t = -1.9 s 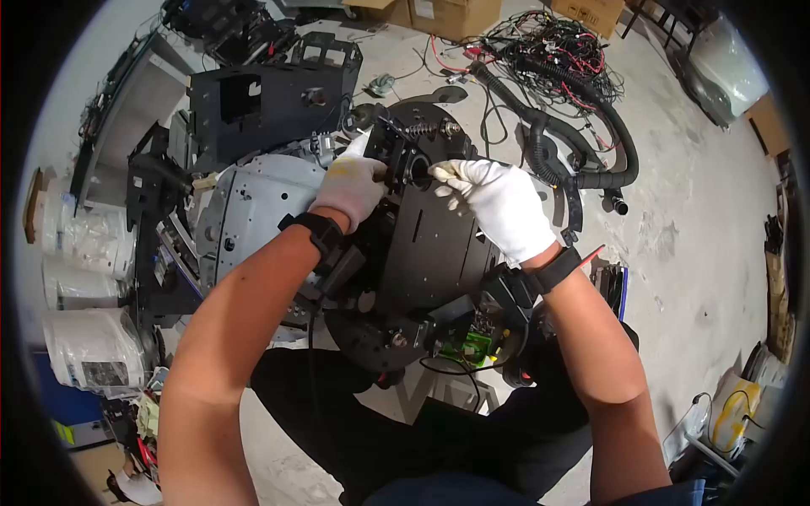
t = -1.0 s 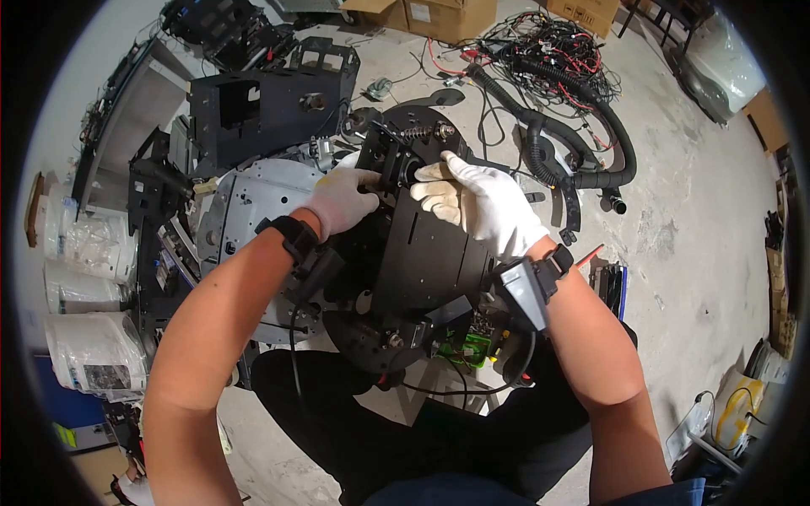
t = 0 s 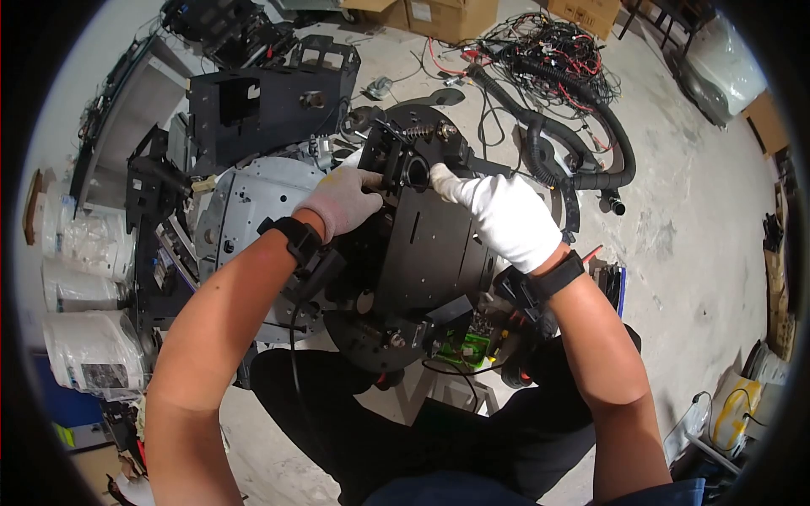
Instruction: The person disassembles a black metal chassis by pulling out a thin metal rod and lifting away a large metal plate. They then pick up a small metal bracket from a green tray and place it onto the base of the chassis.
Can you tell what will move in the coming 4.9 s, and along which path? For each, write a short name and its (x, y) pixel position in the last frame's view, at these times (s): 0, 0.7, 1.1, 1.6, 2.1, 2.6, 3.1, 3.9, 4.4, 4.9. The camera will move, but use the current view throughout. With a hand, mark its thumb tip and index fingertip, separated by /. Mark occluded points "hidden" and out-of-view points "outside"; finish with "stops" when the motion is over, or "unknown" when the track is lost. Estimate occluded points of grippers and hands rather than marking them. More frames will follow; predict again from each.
left hand: (376, 197)/(381, 185) (347, 241)/(342, 184) (351, 247)/(335, 194) (353, 236)/(337, 196) stops
right hand: (468, 198)/(449, 180) (462, 189)/(464, 196) (448, 178)/(444, 209) (441, 198)/(453, 218) (456, 171)/(455, 208) (456, 172)/(451, 195) (452, 181)/(441, 171) (450, 167)/(434, 179) (456, 188)/(461, 193) (454, 188)/(461, 197)

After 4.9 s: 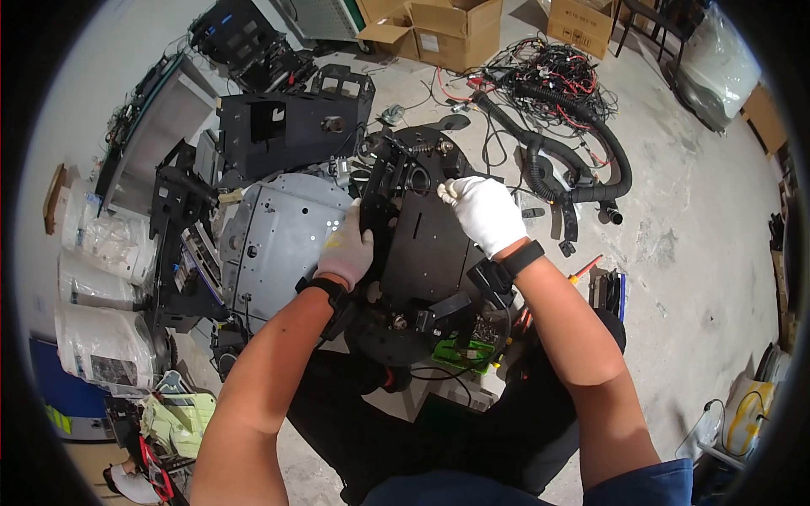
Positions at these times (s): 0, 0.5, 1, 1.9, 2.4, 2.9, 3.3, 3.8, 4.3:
right hand: (447, 189)/(454, 198) (449, 187)/(441, 180) (442, 193)/(437, 191) (459, 183)/(456, 178) (454, 174)/(451, 170) (450, 174)/(448, 171) (441, 180)/(449, 179) (448, 197)/(444, 201) (437, 176)/(447, 209)

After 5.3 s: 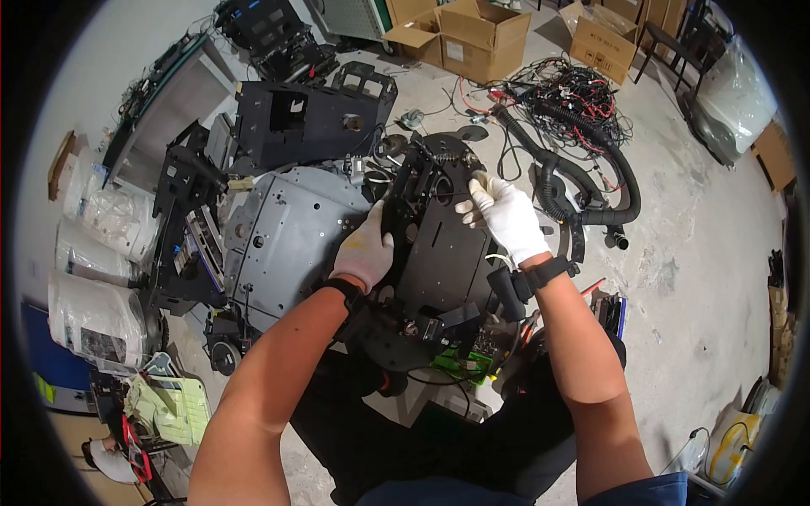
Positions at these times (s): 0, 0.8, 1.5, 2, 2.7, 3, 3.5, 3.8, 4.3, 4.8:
left hand: (387, 236)/(379, 201) (403, 197)/(397, 172) (416, 197)/(422, 191) (390, 211)/(391, 204) (378, 215)/(390, 204) (391, 217)/(388, 205) (385, 210)/(394, 203) (380, 208)/(392, 206) (415, 197)/(411, 196) (418, 195)/(410, 182)
right hand: (472, 185)/(465, 184) (472, 194)/(474, 210) (470, 192)/(480, 208) (480, 184)/(477, 181) (469, 186)/(463, 202) (475, 182)/(467, 199) (482, 202)/(474, 199) (487, 205)/(475, 196) (480, 204)/(477, 204) (474, 201)/(480, 205)

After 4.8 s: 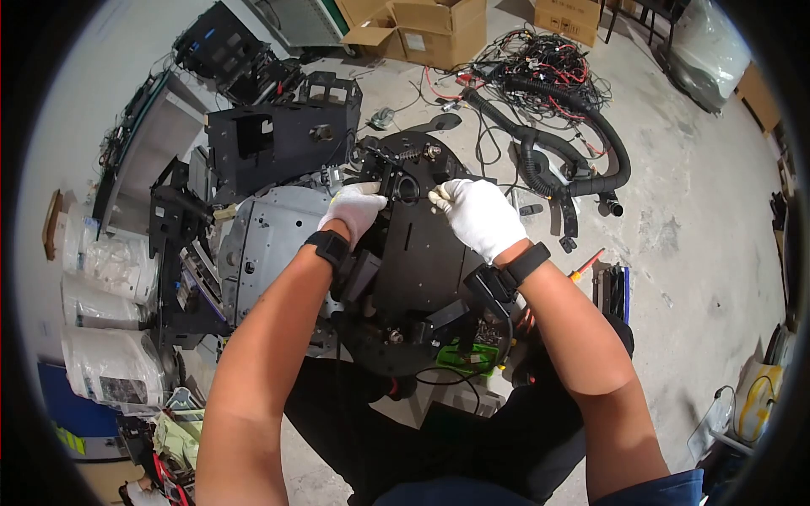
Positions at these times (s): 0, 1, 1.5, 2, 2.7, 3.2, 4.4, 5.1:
right hand: (436, 197)/(445, 200) (430, 188)/(440, 193) (422, 184)/(416, 188) (433, 195)/(418, 203) (438, 203)/(435, 198) (437, 183)/(437, 213) (427, 200)/(417, 205) (442, 202)/(447, 213)

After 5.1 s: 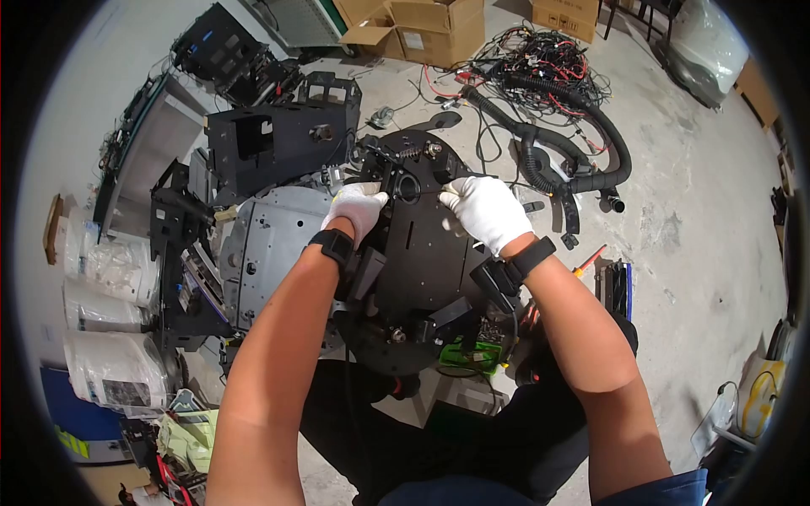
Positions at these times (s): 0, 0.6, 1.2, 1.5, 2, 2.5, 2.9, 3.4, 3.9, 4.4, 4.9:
thin black hex key: (420, 194) (418, 196) (410, 195) (404, 199) (409, 197) (413, 197) (418, 194) (417, 198) (419, 197) (411, 194) (409, 198)
right hand: (443, 199)/(448, 211) (440, 185)/(438, 200) (434, 189)/(433, 195) (424, 207)/(420, 210) (436, 197)/(435, 193) (432, 193)/(446, 224) (443, 177)/(439, 206) (441, 186)/(441, 211) (447, 186)/(444, 203) (429, 175)/(429, 174) (425, 197)/(426, 194)

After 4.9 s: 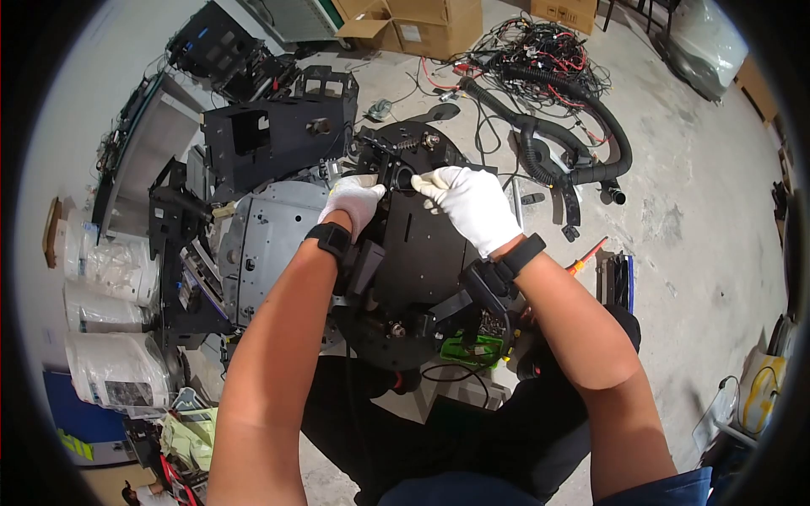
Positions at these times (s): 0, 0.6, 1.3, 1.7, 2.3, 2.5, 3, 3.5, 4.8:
right hand: (423, 189)/(423, 186) (444, 173)/(429, 187) (437, 189)/(420, 205) (446, 194)/(444, 195) (436, 173)/(435, 200) (432, 168)/(431, 177) (436, 185)/(445, 188) (428, 175)/(422, 190) (440, 167)/(438, 189)

